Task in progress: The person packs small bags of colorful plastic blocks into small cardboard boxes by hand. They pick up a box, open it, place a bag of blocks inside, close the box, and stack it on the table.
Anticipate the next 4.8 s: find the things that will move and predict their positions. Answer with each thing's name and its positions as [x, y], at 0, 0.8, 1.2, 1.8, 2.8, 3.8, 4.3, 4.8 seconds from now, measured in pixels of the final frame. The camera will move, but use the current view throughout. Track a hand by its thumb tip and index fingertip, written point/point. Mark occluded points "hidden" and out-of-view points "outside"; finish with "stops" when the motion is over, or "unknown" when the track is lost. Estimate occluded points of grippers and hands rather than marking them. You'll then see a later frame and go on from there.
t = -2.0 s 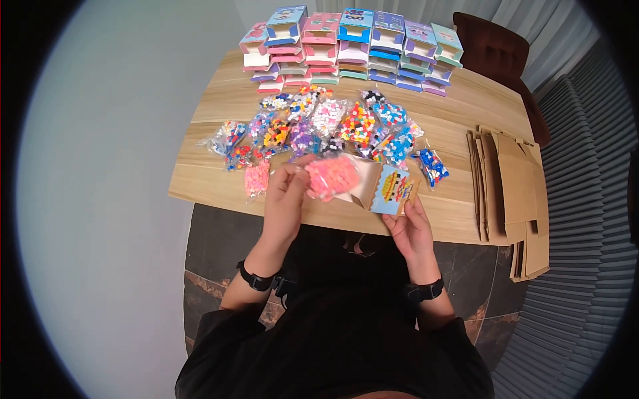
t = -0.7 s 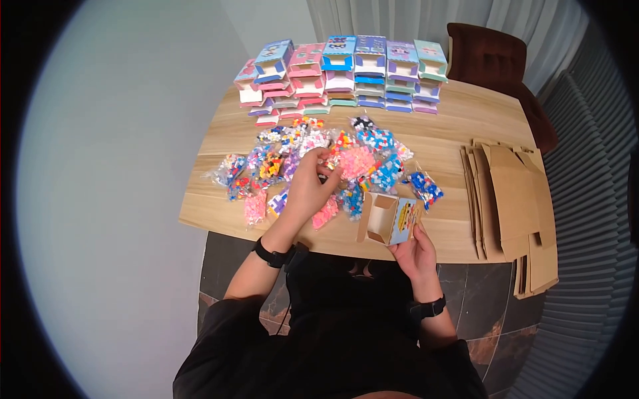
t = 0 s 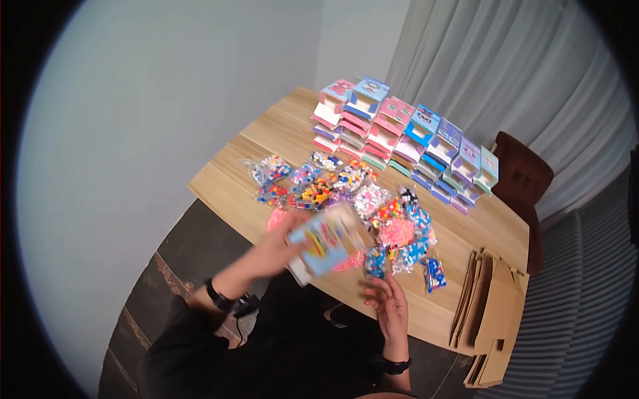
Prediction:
blue and brown burger-print box: [329, 240] [303, 117] [308, 119] stops
left hand: [310, 240]/[310, 220] [294, 117]/[294, 119] [296, 122]/[299, 118] [285, 124]/[288, 120] [240, 188]/[242, 186] [253, 189]/[247, 206] stops
right hand: [389, 300]/[386, 275] [377, 297]/[374, 280] [376, 297]/[374, 281] [375, 298]/[373, 283] [378, 296]/[373, 286] [386, 298]/[384, 313] stops

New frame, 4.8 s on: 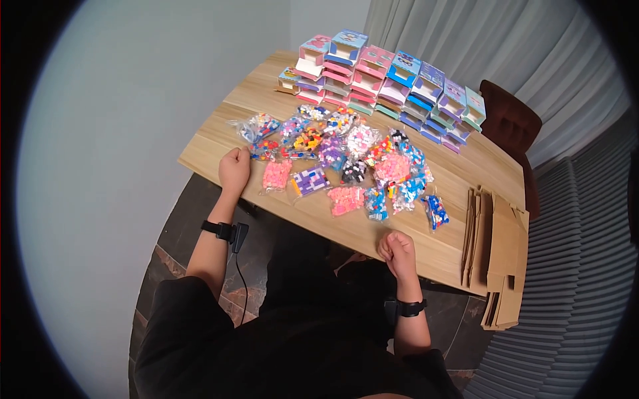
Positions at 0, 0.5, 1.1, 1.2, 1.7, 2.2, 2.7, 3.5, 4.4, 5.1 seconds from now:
blue and brown burger-print box: [289, 79] [289, 79] [289, 79] [289, 79] [289, 79] [289, 78] [288, 80] [269, 84] [369, 179] [450, 171]
left hand: [246, 147]/[242, 164] [246, 148]/[242, 165] [247, 149]/[242, 165] [246, 149]/[242, 165] [259, 144]/[250, 159] [280, 96]/[287, 85] [276, 95]/[282, 91] [247, 81]/[248, 77] [344, 174]/[346, 169] [398, 129]/[403, 120]
right hand: [390, 234]/[392, 250] [390, 232]/[391, 249] [390, 230]/[393, 247] [391, 230]/[392, 247] [386, 233]/[389, 247] [392, 197]/[383, 197] [418, 208]/[389, 205] [418, 208]/[390, 203] [415, 194]/[376, 185] [450, 170]/[433, 159]

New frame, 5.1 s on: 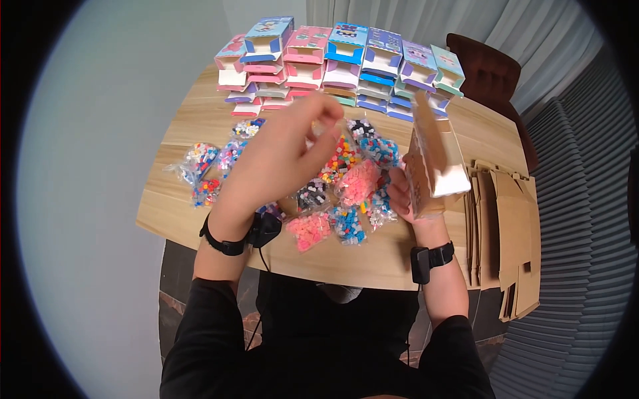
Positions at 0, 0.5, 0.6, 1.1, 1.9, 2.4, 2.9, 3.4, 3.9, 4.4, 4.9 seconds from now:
blue and brown burger-print box: [433, 165] [410, 146] [409, 146] [385, 160] [375, 172] [383, 165] [384, 156] [378, 162] [378, 164] [381, 164] [385, 175]
bag of pink blocks: [359, 183] [363, 182] [356, 180] [313, 106] [339, 165] [356, 155] [372, 163] hidden hidden hidden hidden
left hand: [336, 140]/[341, 125] [354, 170]/[359, 154] [347, 149]/[358, 139] [259, 89]/[262, 75] [327, 146]/[339, 127] [334, 141]/[367, 106] [333, 135]/[342, 94] [351, 155]/[347, 134] [350, 157]/[344, 147] [347, 175]/[354, 152] [344, 196]/[374, 163]
right hand: [432, 166]/[405, 158] [439, 163]/[410, 142] [439, 163]/[410, 140] [422, 171]/[397, 144] [406, 176]/[384, 149] [414, 169]/[387, 147] [419, 171]/[386, 145] [411, 179]/[383, 147] [410, 182]/[383, 149] [413, 179]/[383, 151] [430, 184]/[387, 161]

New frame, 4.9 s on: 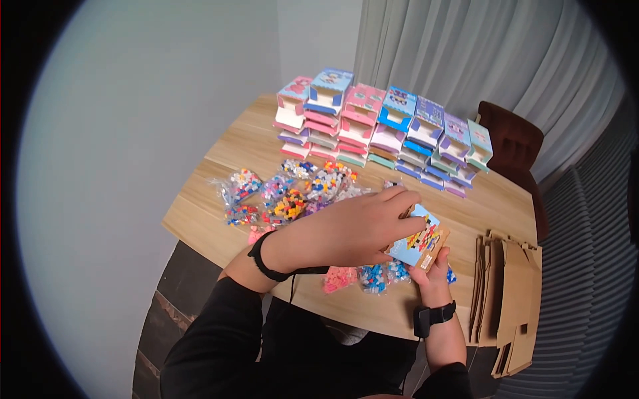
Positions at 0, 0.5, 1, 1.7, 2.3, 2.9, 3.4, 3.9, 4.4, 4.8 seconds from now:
blue and brown burger-print box: [417, 237] [288, 167] [242, 140] [252, 114] [248, 119] stops
pink and light blue cartoon box: [294, 95] [294, 95] [294, 95] [294, 95] [294, 95] [294, 95] [294, 95] [296, 93] [226, 151] [296, 319]
bag of pink blocks: [256, 237] [256, 237] [256, 237] [256, 237] [256, 237] [263, 253] [258, 249] stops
left hand: [387, 251]/[417, 229] [270, 198]/[260, 159] [241, 153]/[225, 141] [257, 126]/[236, 116] [217, 200]/[212, 186] [248, 266]/[248, 245] [277, 109]/[274, 95] [284, 97]/[284, 89] [200, 152]/[200, 145] [262, 305]/[262, 299]
right hand: [451, 249]/[417, 225] [451, 242]/[422, 227] [450, 242]/[422, 228] [448, 241]/[421, 228] [447, 240]/[421, 228] [445, 240]/[421, 229] [446, 240]/[421, 230] [447, 242]/[423, 231] [447, 244]/[421, 231] [415, 294]/[372, 273]

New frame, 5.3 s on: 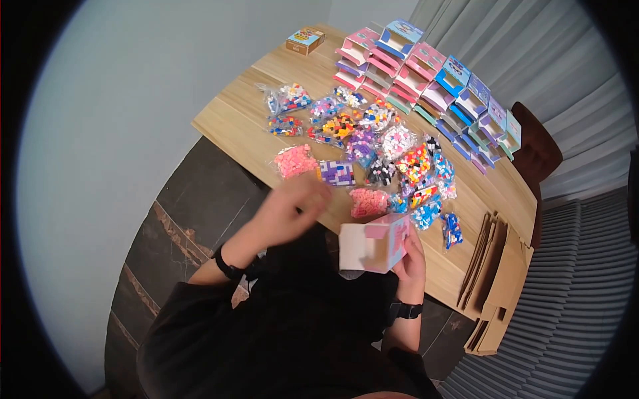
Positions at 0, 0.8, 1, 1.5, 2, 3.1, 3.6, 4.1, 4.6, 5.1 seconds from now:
pink and light blue cartoon box: [381, 244] [386, 229] [393, 227] [392, 230] [415, 227] [407, 226] [392, 236] [315, 53] [310, 25] [314, 32]
bag of pink blocks: [296, 161] [335, 180] [368, 207] [374, 222] [393, 223] hidden hidden hidden hidden hidden
left hand: [322, 206]/[326, 197] [329, 198]/[337, 167] [358, 221]/[378, 196] [363, 234]/[394, 219] [394, 233]/[420, 212] [391, 235]/[403, 217] [369, 255]/[392, 235] [302, 71]/[290, 51] [314, 32]/[293, 22] [314, 44]/[297, 24]
right hand: [405, 239]/[396, 217] [418, 233]/[406, 215] [418, 234]/[407, 216] [412, 238]/[406, 216] [425, 236]/[415, 211] [414, 242]/[407, 219] [408, 248]/[398, 222] [411, 244]/[395, 229] [400, 246]/[393, 231] [399, 245]/[391, 230]

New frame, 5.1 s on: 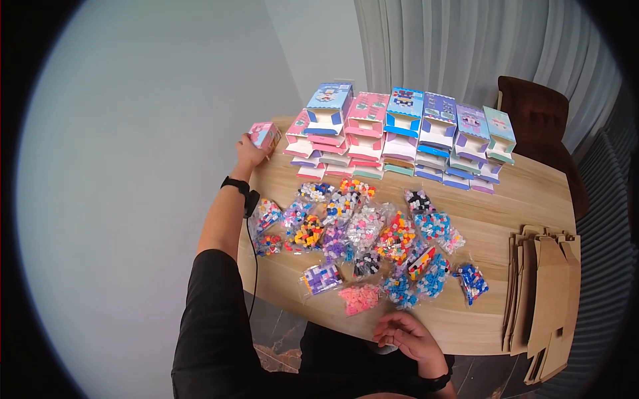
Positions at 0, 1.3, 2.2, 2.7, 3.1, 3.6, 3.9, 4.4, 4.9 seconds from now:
pink box with green prints: [299, 128] [299, 128] [253, 152] [360, 353] [369, 342] [405, 324] [410, 325] [390, 318] [384, 326]
bag of pink blocks: [359, 298] [359, 298] [359, 298] [359, 298] [359, 298] [363, 307] [361, 308] [323, 278] [343, 323]
left hand: [269, 148]/[247, 135] [282, 135]/[281, 112] [234, 157]/[233, 147] [350, 344]/[354, 330] [350, 333]/[364, 319] [359, 312]/[365, 293] [360, 318]/[365, 294] [330, 298]/[318, 264] [333, 334]/[349, 315]
right hand: [394, 333]/[383, 320] [396, 330]/[383, 318] [399, 330]/[385, 319] [385, 351]/[374, 320] [392, 332]/[388, 314] [426, 316]/[409, 305] [430, 312]/[410, 302] [422, 318]/[407, 301] [413, 325]/[399, 307]

